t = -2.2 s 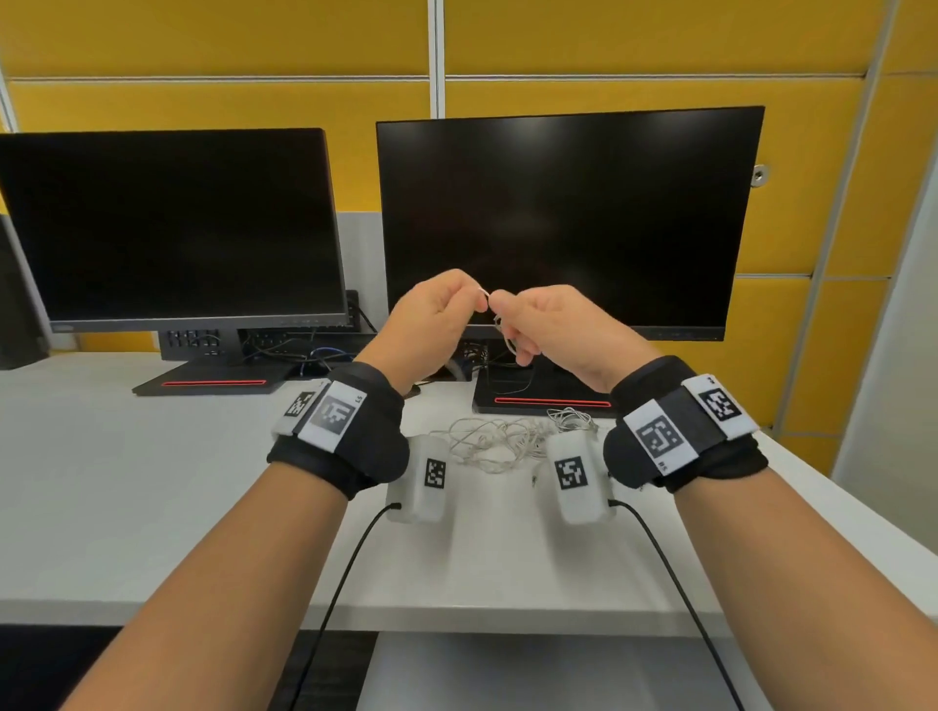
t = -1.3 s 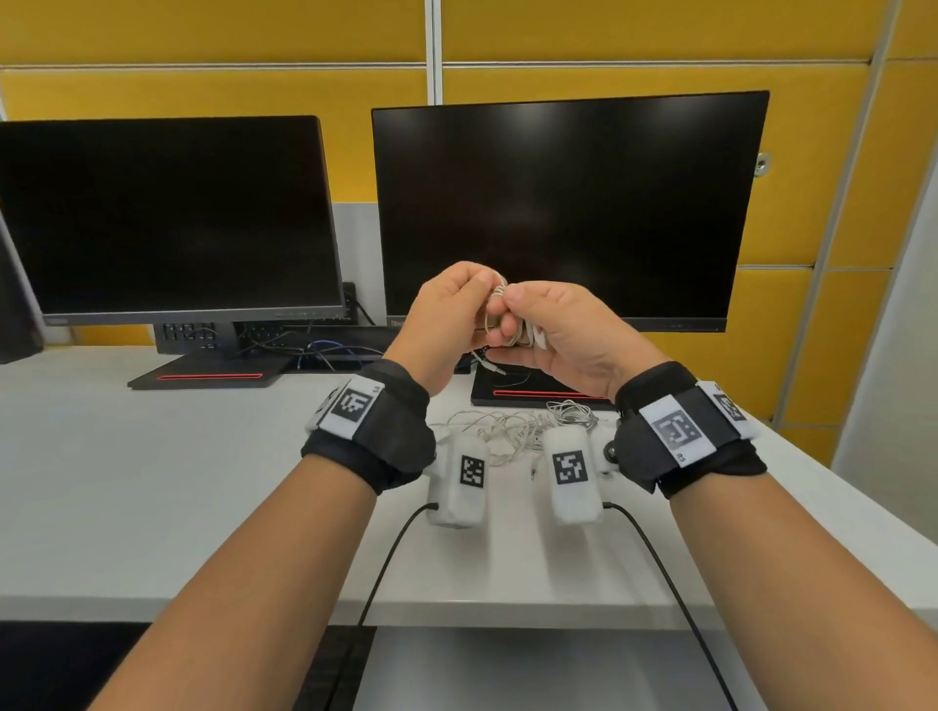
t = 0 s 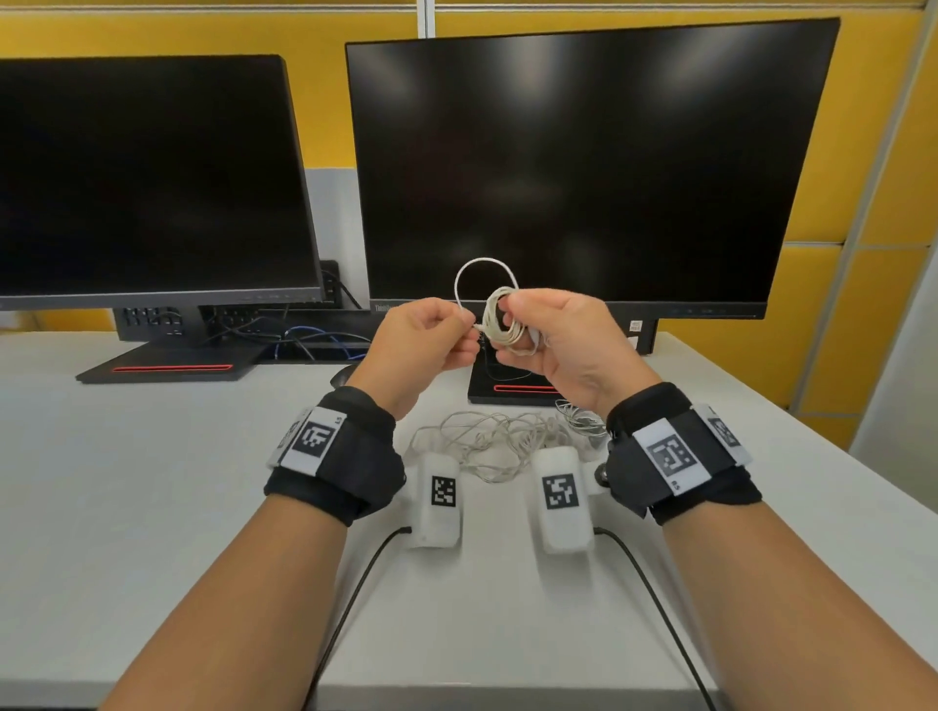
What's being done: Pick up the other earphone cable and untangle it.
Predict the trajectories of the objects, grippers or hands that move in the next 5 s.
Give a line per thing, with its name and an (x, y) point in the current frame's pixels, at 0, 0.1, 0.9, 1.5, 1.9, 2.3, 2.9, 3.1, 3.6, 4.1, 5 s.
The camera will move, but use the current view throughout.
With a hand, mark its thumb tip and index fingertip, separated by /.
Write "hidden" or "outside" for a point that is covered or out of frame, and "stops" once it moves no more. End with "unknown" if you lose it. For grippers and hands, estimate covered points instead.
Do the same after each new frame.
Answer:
coiled white earphones: (500, 315) (497, 322) (492, 318) (497, 306) (485, 320) (485, 321) (495, 304) (491, 307) (501, 291) (485, 300) (502, 306)
left hand: (464, 315)/(475, 324) (463, 311)/(479, 324) (504, 353)/(509, 344) (432, 300)/(438, 294) (479, 301)/(484, 306) (462, 293)/(474, 293) (501, 321)/(518, 323) (502, 323)/(514, 326) (497, 352)/(493, 343) (480, 293)/(481, 285) (489, 306)/(503, 306)
right hand: (510, 300)/(491, 302) (504, 307)/(486, 309) (505, 301)/(489, 304) (514, 288)/(492, 288) (500, 301)/(479, 298) (497, 303)/(479, 301) (508, 292)/(489, 292) (506, 292)/(489, 291) (520, 273)/(501, 270) (502, 292)/(484, 293) (510, 287)/(496, 289)

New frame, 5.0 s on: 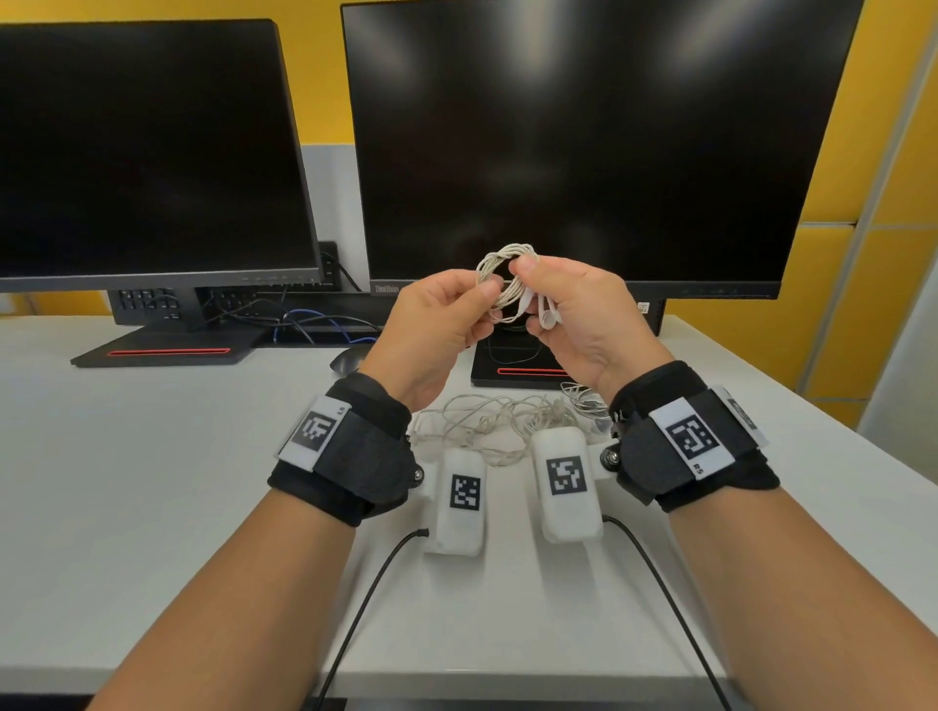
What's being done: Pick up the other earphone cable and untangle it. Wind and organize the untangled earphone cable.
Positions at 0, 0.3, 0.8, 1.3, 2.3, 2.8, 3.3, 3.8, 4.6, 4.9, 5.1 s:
coiled white earphones: (509, 281) (507, 291) (513, 303) (524, 320) (587, 373) (533, 381) (474, 440) (480, 484) stops
tangled white earphones: (492, 422) (492, 422) (492, 422) (492, 422) (528, 441) (430, 326) (415, 225) (410, 198) outside (526, 144) (547, 243)
left hand: (494, 283)/(509, 284) (489, 287)/(464, 242) (504, 301)/(507, 288) (523, 343)/(505, 320) (474, 502)/(469, 466) (425, 305)/(425, 309) (374, 138)/(383, 147) (381, 100)/(389, 102) outside outside (625, 0)/(567, 131)
right hand: (517, 264)/(502, 266) (513, 280)/(502, 282) (515, 292)/(500, 292) (526, 305)/(524, 308) (584, 343)/(582, 342) (538, 359)/(540, 362) (486, 414)/(500, 414) (448, 313)/(470, 270) (517, 201)/(501, 226) (519, 111)/(507, 159) (537, 95)/(521, 141)

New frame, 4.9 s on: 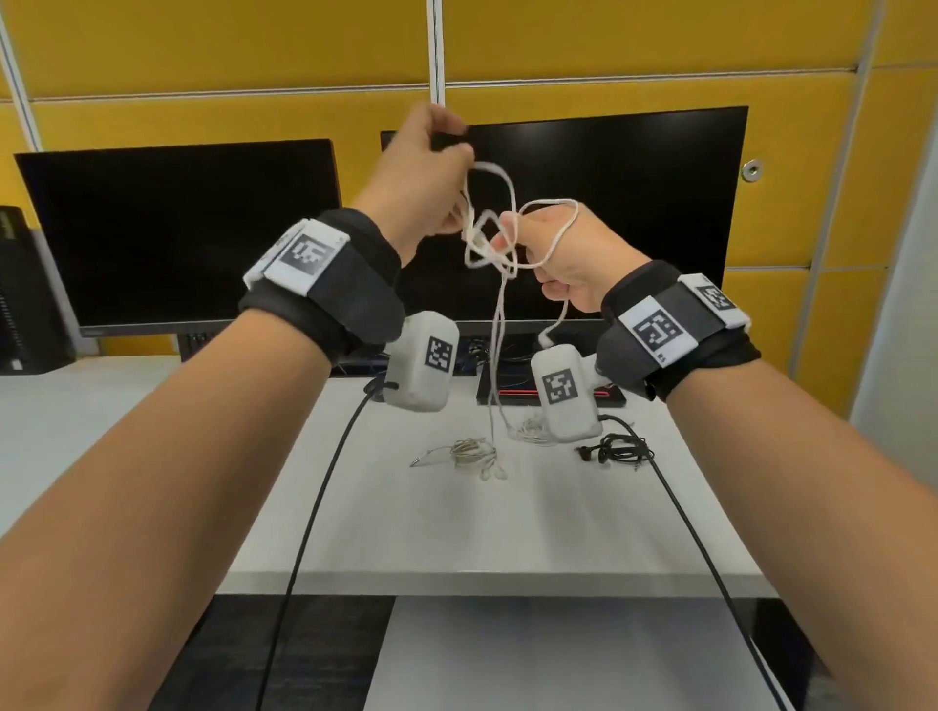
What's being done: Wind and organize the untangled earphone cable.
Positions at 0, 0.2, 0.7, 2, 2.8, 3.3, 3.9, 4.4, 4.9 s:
tangled white earphones: (500, 246) (513, 299) (500, 337) (490, 389) (538, 348) (532, 333) (519, 327) (541, 339) (535, 337)
left hand: (464, 141)/(470, 138) (545, 181)/(527, 234) (537, 245)/(529, 297) (552, 297)/(557, 329) (532, 326)/(534, 310) (493, 317)/(497, 303) (464, 319)/(476, 302) (513, 351)/(519, 349) (503, 321)/(511, 318)
right hand: (500, 219)/(493, 247) (511, 210)/(502, 235) (506, 266)/(508, 280) (547, 251)/(522, 271) (549, 274)/(532, 287) (544, 306)/(538, 330) (544, 292)/(542, 310) (560, 292)/(550, 311) (543, 303)/(545, 331)

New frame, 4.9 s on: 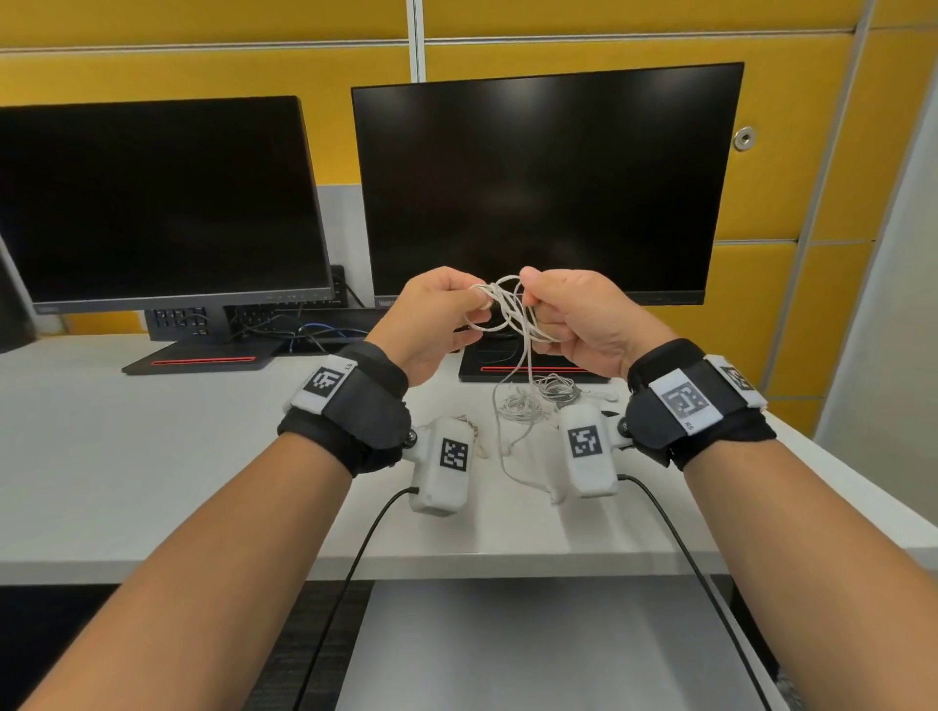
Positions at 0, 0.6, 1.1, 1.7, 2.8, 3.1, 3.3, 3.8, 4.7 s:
tangled white earphones: (514, 309) (517, 320) (521, 344) (525, 358) (497, 335) (503, 334) (498, 333) (509, 330) (531, 331)
left hand: (481, 292)/(489, 290) (497, 292)/(512, 300) (510, 324)/(514, 343) (517, 320)/(513, 362) (408, 224)/(424, 233) (388, 224)/(395, 239) (396, 222)/(412, 234) (477, 295)/(481, 305) (518, 324)/(520, 331)
right hand: (524, 273)/(525, 303) (538, 268)/(532, 298) (518, 285)/(516, 317) (507, 298)/(503, 332) (516, 339)/(531, 372) (541, 329)/(551, 361) (540, 319)/(548, 353) (535, 282)/(534, 316) (521, 270)/(522, 301)

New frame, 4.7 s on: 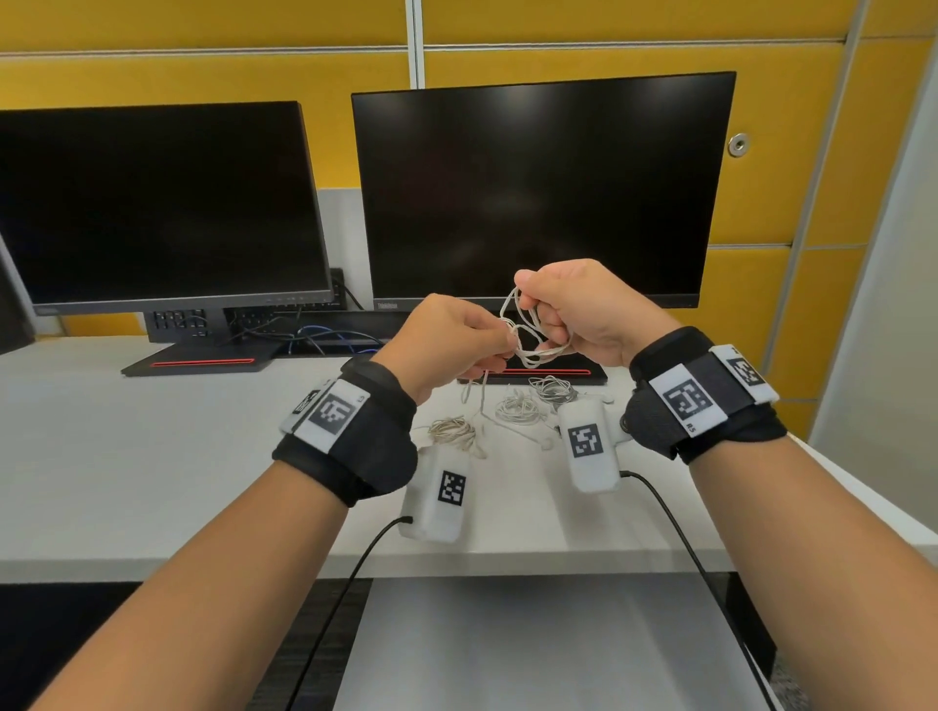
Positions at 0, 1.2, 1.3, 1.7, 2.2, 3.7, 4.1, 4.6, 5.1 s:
tangled white earphones: (528, 333) (519, 340) (520, 340) (508, 345) (519, 325) (518, 343) (515, 329) (518, 357) (521, 351)
left hand: (516, 326)/(517, 333) (486, 329)/(491, 334) (488, 325)/(486, 330) (485, 328)/(492, 333) (496, 353)/(481, 343) (447, 202)/(459, 187) (493, 269)/(489, 207) (486, 375)/(466, 380) (495, 403)/(467, 401)
right hand: (519, 273)/(519, 304) (543, 294)/(540, 317) (537, 296)/(537, 322) (498, 346)/(499, 347) (523, 292)/(518, 311) (533, 343)/(533, 359) (518, 350)/(520, 354) (531, 352)/(531, 362) (519, 341)/(527, 347)

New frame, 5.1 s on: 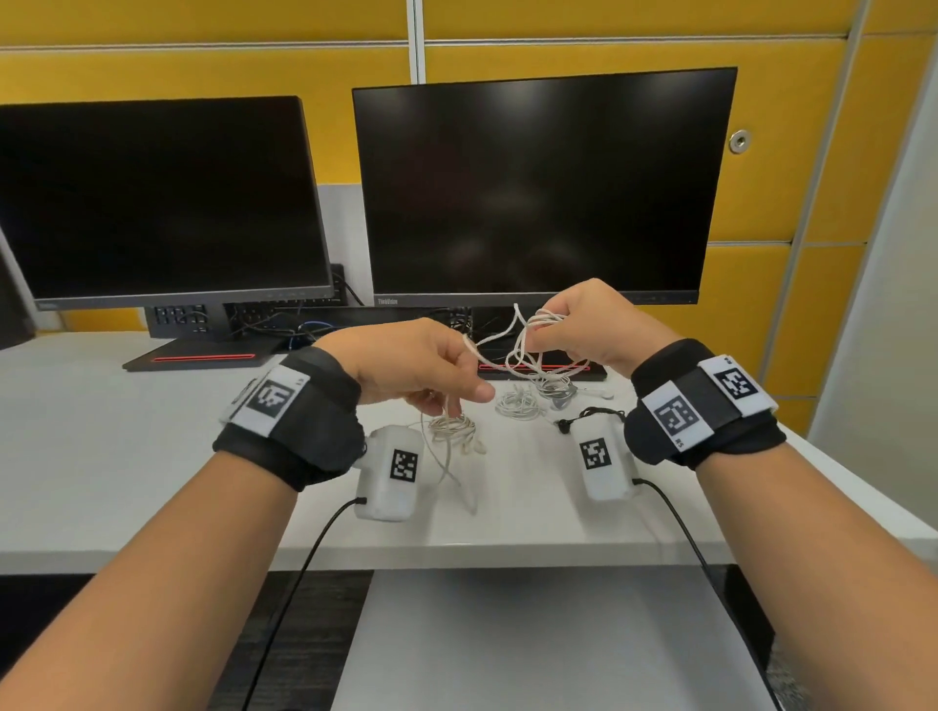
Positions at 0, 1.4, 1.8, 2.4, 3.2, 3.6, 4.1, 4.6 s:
tangled white earphones: (520, 346) (556, 305) (534, 305) (515, 310) (499, 319) (496, 325) (508, 342) (495, 345)
left hand: (495, 397)/(466, 395) (525, 384)/(495, 427) (526, 310)/(529, 335) (501, 308)/(510, 320) (486, 293)/(491, 302) (466, 314)/(484, 301) (497, 336)/(492, 352) (479, 377)/(487, 378)
right hand: (519, 336)/(526, 342) (573, 222)/(570, 265) (537, 231)/(537, 272) (532, 246)/(529, 284) (505, 287)/(536, 319) (496, 331)/(522, 344) (516, 356)/(532, 361) (508, 348)/(523, 361)

